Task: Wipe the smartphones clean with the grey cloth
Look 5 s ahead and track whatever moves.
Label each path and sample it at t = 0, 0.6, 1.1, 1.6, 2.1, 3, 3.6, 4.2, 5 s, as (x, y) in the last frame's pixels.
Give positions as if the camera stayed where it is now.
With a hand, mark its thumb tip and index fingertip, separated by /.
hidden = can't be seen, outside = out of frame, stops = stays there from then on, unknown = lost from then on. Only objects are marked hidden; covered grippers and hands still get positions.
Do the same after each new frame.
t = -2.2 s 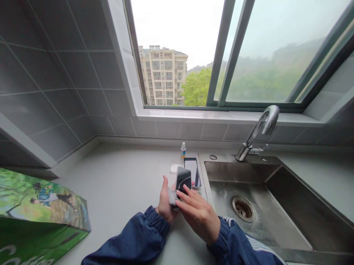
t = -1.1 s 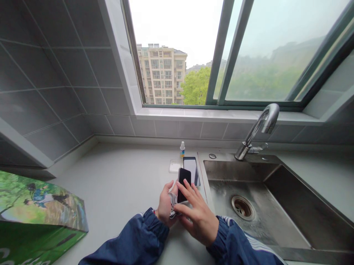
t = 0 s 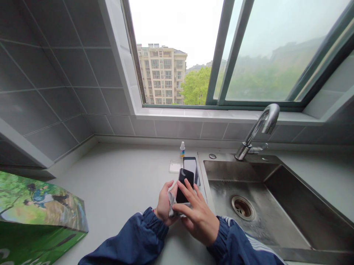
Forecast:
lilac smartphone: (185, 188) (178, 185) (178, 185) (178, 187) (181, 190) (183, 194) (186, 200) (187, 203) (189, 205)
grey cloth: (173, 204) (177, 203) (178, 204) (178, 207) (178, 207) (183, 202) (198, 180) stops
left hand: (176, 180)/(189, 178) (174, 180)/(187, 178) (173, 179)/(189, 181) (174, 180)/(190, 182) (177, 182)/(191, 186) (179, 184)/(196, 188) (182, 188)/(199, 196) (184, 190)/(202, 198) (186, 192)/(203, 203)
right hand: (186, 213)/(174, 208) (188, 204)/(181, 187) (188, 203)/(184, 186) (185, 208)/(183, 187) (185, 212)/(187, 178) (189, 205)/(193, 177) (202, 181)/(201, 176) (203, 178)/(203, 176) (203, 177)/(195, 180)

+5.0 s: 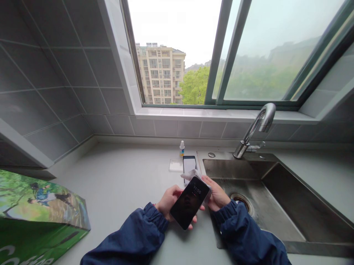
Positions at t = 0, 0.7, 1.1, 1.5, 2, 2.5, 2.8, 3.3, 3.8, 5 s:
lilac smartphone: (189, 202) (186, 191) (187, 189) (192, 194) (195, 195) (194, 192) (191, 187) (187, 193) (183, 189) (185, 194)
grey cloth: (198, 178) (202, 183) (199, 187) (199, 196) (203, 204) (206, 203) (203, 201) (200, 202) (201, 190) (209, 178)
left hand: (185, 190)/(202, 200) (181, 182)/(195, 185) (186, 184)/(192, 179) (195, 195)/(193, 180) (194, 192)/(193, 182) (179, 177)/(184, 175) (179, 178)/(196, 183) (180, 179)/(197, 187) (179, 180)/(193, 187) (182, 181)/(199, 191)
right hand: (203, 175)/(194, 178) (201, 178)/(203, 179) (196, 180)/(197, 184) (193, 184)/(200, 193) (198, 182)/(193, 184) (201, 178)/(194, 183) (200, 180)/(192, 181) (194, 185)/(194, 187) (202, 178)/(202, 176) (209, 174)/(213, 186)

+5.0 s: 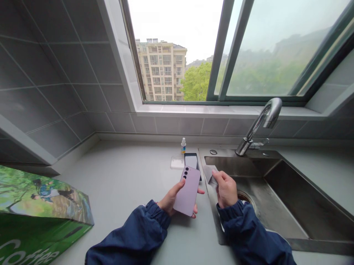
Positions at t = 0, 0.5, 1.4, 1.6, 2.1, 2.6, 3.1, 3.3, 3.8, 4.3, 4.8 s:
grey cloth: (211, 175) (197, 177) (193, 175) (189, 176) (183, 190) (181, 189) (179, 182) (181, 180) (187, 172) (189, 168) (185, 171)
left hand: (184, 178)/(201, 187) (183, 176)/(202, 188) (185, 177)/(199, 179) (184, 177)/(199, 180) (176, 172)/(196, 177) (176, 173)/(197, 181) (175, 172)/(195, 179) (175, 172)/(194, 176) (180, 175)/(196, 175) (178, 174)/(194, 171) (180, 174)/(196, 174)
right hand: (212, 171)/(215, 183) (194, 190)/(195, 174) (190, 193)/(192, 172) (190, 194)/(189, 174) (187, 202)/(181, 185) (189, 202)/(180, 191) (187, 201)/(179, 188) (189, 197)/(182, 184) (186, 197)/(187, 174) (186, 198)/(188, 174) (186, 200)/(185, 176)

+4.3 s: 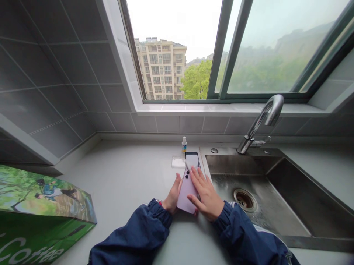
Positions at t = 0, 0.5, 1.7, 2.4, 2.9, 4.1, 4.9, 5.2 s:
grey cloth: (190, 167) (186, 170) (187, 172) (185, 174) (186, 171) (183, 176) (187, 175) (190, 173)
left hand: (179, 173)/(195, 170) (180, 173)/(197, 173) (183, 173)/(198, 172) (182, 174)/(198, 174) (182, 174)/(200, 176) (181, 173)/(197, 173) stops
right hand: (187, 197)/(188, 172) (187, 198)/(186, 175) (188, 194)/(186, 174) (190, 192)/(186, 177) (191, 191)/(187, 177) (187, 199)/(183, 178) (187, 198)/(185, 176) (189, 192)/(188, 172)

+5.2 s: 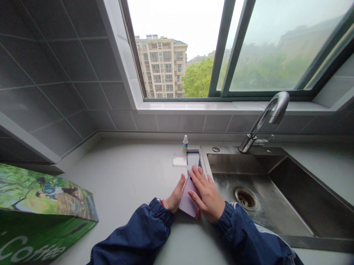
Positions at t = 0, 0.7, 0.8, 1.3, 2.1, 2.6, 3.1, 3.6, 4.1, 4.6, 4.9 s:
lilac smartphone: (191, 194) (190, 189) (190, 189) (191, 193) (189, 187) (186, 184) (186, 184) (185, 184) (184, 180) (180, 177) (179, 176)
grey cloth: (192, 172) (186, 176) (186, 176) (192, 169) (181, 176) (180, 185) (181, 191) (182, 192) (178, 193) (185, 182) (182, 185)
left hand: (186, 174)/(199, 170) (182, 171)/(200, 174) (182, 171)/(201, 174) (185, 174)/(200, 173) (177, 170)/(195, 171) (173, 170)/(195, 174) (172, 169)/(192, 173) (171, 169)/(193, 174) (170, 168)/(192, 171) (167, 166)/(186, 166) (165, 167)/(185, 166)
right hand: (191, 191)/(190, 171) (185, 204)/(181, 181) (185, 204)/(181, 182) (191, 189)/(191, 170) (185, 204)/(182, 180) (181, 218)/(175, 191) (187, 221)/(174, 198) (188, 222)/(175, 201) (191, 211)/(180, 203) (188, 215)/(178, 189) (187, 224)/(176, 192)

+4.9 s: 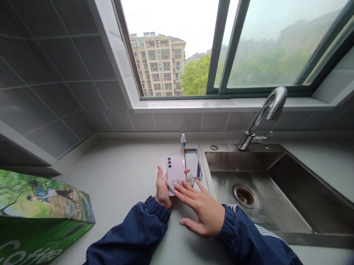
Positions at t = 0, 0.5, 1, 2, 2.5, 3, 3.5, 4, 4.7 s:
lilac smartphone: (176, 175) (174, 174) (181, 179) (187, 195) (187, 187) (185, 186) (188, 191) stops
grey cloth: (179, 184) (180, 182) (184, 176) (192, 170) (180, 180) (180, 177) (194, 164) (196, 167) (189, 167)
left hand: (161, 166)/(182, 165) (160, 166)/(181, 165) (173, 169)/(190, 170) (183, 174)/(198, 170) (176, 169)/(195, 174) (175, 169)/(195, 174) (181, 174)/(197, 171) (181, 174)/(200, 177) (181, 172)/(196, 169)
right hand: (184, 224)/(173, 192) (184, 215)/(174, 190) (179, 209)/(179, 180) (185, 196)/(187, 171) (181, 206)/(177, 184) (181, 208)/(177, 184) (188, 189)/(191, 168) (191, 186)/(194, 166) (186, 194)/(185, 173)

